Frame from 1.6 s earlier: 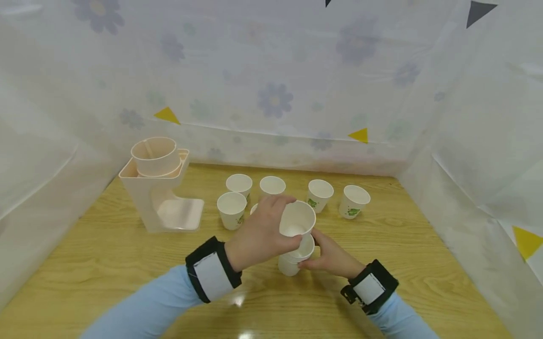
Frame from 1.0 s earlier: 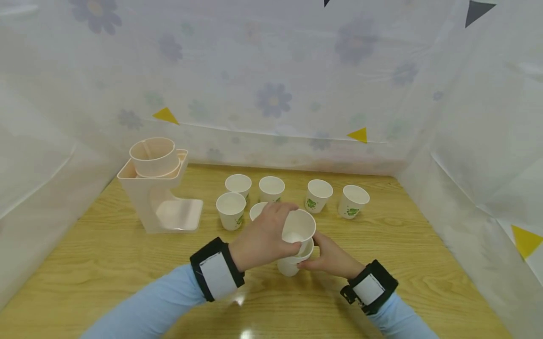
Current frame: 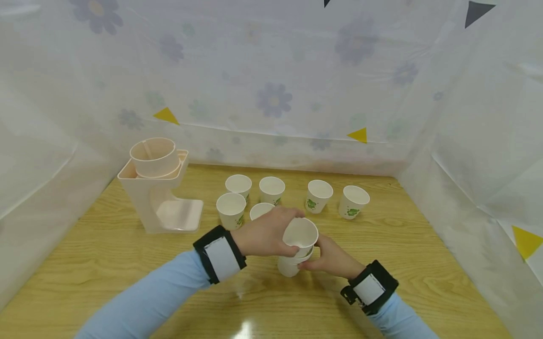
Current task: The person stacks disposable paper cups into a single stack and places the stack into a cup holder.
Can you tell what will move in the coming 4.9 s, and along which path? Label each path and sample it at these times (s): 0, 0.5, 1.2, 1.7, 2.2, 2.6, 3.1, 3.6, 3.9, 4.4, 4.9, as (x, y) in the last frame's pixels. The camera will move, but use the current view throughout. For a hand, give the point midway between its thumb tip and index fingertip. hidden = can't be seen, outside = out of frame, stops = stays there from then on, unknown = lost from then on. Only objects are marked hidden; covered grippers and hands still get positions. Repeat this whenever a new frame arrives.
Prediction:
stack of white paper cups: (290, 264) (290, 264) (291, 262) (292, 260) (294, 251) (294, 251) (294, 250) (293, 250) (292, 245) stops
white paper cup with green leaf print: (260, 210) (260, 210) (260, 210) (260, 210) (271, 223) (270, 223) (273, 218) (275, 212) (274, 206) (275, 197) (299, 200)
left hand: (304, 234) (303, 238) (302, 243) (300, 237) (273, 216) (269, 219) (275, 212) (276, 201) (275, 197) (277, 187) (298, 192)
right hand: (298, 249) (298, 249) (299, 248) (299, 247) (299, 247) (299, 247) (298, 247) (297, 246) (296, 241) stops

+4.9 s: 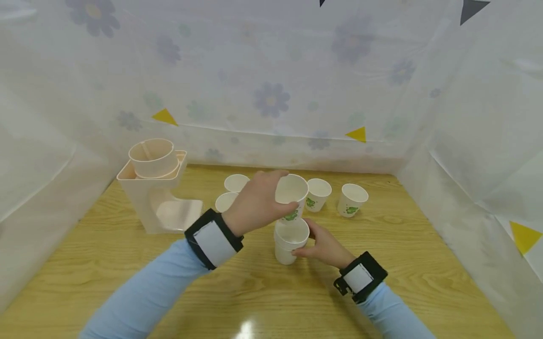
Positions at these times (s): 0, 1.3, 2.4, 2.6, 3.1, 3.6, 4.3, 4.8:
white paper cup with green leaf print: (291, 197) (297, 221) (297, 226) (297, 226) (297, 228) (295, 229) hidden hidden
white paper cup with green leaf print: (225, 202) (225, 202) (225, 202) (225, 202) (225, 202) (225, 202) (232, 208) (235, 210)
left hand: (295, 190) (300, 215) (299, 221) (299, 222) (299, 226) (298, 227) (259, 205) (236, 205)

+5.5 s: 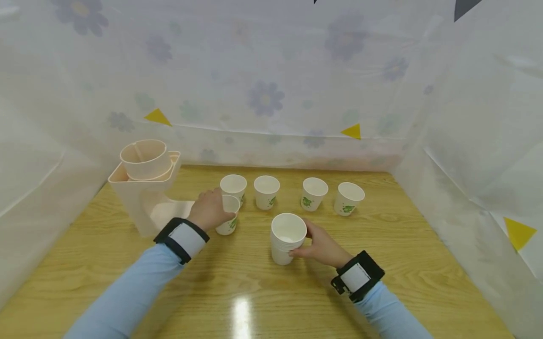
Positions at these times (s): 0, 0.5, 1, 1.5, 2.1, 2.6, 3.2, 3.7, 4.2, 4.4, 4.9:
white paper cup with green leaf print: (228, 215) (232, 215) (247, 202) (273, 196) (286, 209) (289, 216) (293, 219) (293, 221) stops
left hand: (230, 204) (234, 201) (249, 189) (275, 184) (288, 199) (290, 205) (294, 212) (294, 214) (293, 217) stops

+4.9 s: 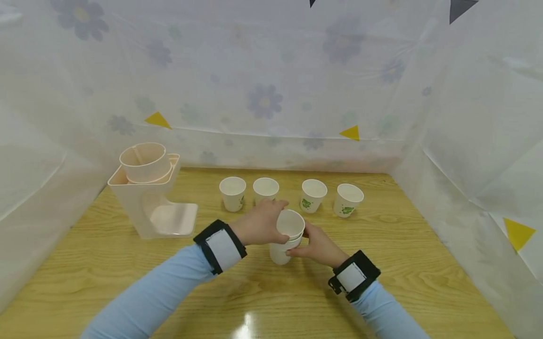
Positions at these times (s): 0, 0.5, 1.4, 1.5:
left hand: (291, 221) (291, 223) (246, 185) (244, 185)

